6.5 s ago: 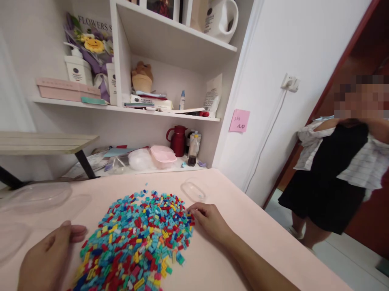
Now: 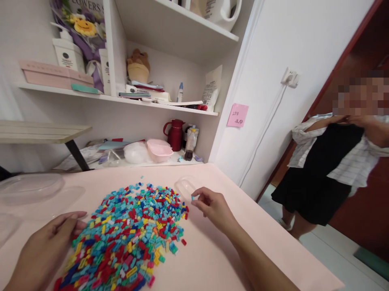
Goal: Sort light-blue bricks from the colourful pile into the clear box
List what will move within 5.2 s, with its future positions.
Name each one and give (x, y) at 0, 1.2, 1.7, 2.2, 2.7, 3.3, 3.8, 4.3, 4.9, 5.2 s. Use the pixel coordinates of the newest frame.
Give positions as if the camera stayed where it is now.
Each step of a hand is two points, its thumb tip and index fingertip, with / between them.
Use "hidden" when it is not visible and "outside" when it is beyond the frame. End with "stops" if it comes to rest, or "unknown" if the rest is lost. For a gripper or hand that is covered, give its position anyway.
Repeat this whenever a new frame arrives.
right hand: (193, 202)/(192, 199) (194, 196)/(189, 198) (186, 222)/(182, 220) (187, 234)/(177, 228) (182, 233)/(172, 231) (182, 232)/(177, 235) (181, 240)/(174, 236) (187, 229)/(177, 230) (188, 236)/(183, 234) (188, 235)/(182, 237)

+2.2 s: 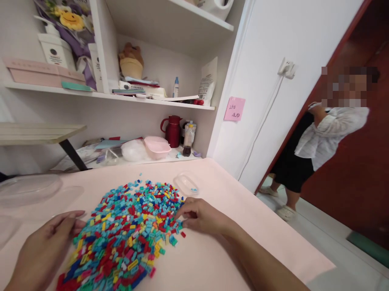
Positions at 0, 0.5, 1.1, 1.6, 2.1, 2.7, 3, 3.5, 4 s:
small light-blue brick: hidden hidden hidden hidden hidden hidden (180, 227) (195, 182) (194, 190)
right hand: (185, 227)/(176, 221) (181, 226)/(171, 225) (181, 226)/(177, 229) (180, 233)/(173, 229) (185, 222)/(176, 223) (187, 229)/(182, 228) (187, 228)/(181, 230) (198, 184)/(197, 183) (182, 215)/(178, 212)

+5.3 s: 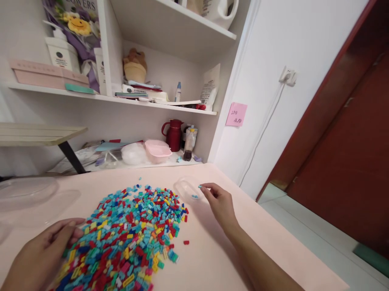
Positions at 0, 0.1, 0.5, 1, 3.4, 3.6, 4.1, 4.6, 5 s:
small light-blue brick: hidden hidden hidden (176, 252) (195, 195) hidden hidden hidden hidden
right hand: (202, 189)/(200, 189) (202, 188)/(201, 186) (187, 210)/(184, 213) (178, 257)/(172, 251) (202, 190)/(197, 189) (193, 199)/(187, 200) (191, 261)/(190, 276) (185, 224)/(175, 222) (191, 225)/(179, 227)

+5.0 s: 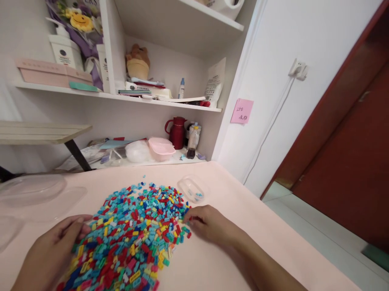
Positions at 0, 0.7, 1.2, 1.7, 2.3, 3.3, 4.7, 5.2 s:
small light-blue brick: hidden hidden (189, 223) (189, 209) (198, 193) hidden hidden hidden
right hand: (196, 223)/(184, 225) (196, 228)/(187, 224) (195, 226)/(187, 224) (195, 213)/(190, 214) (208, 188)/(204, 186) (190, 223)/(184, 225) (192, 230)/(182, 226) (189, 217)/(187, 220)

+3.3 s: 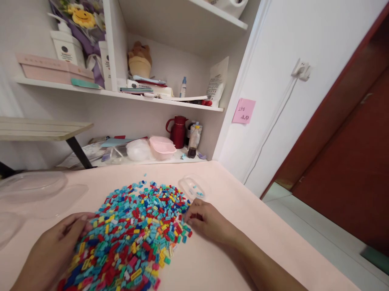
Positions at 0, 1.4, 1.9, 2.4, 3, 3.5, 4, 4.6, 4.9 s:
small light-blue brick: hidden hidden (184, 216) (191, 205) (200, 193) hidden hidden hidden hidden
right hand: (191, 222)/(185, 223) (193, 229)/(183, 224) (190, 215)/(188, 218) (193, 204)/(192, 208) (214, 184)/(207, 183) (187, 222)/(181, 222) (187, 232)/(178, 221) (188, 233)/(180, 226) (189, 232)/(181, 226)

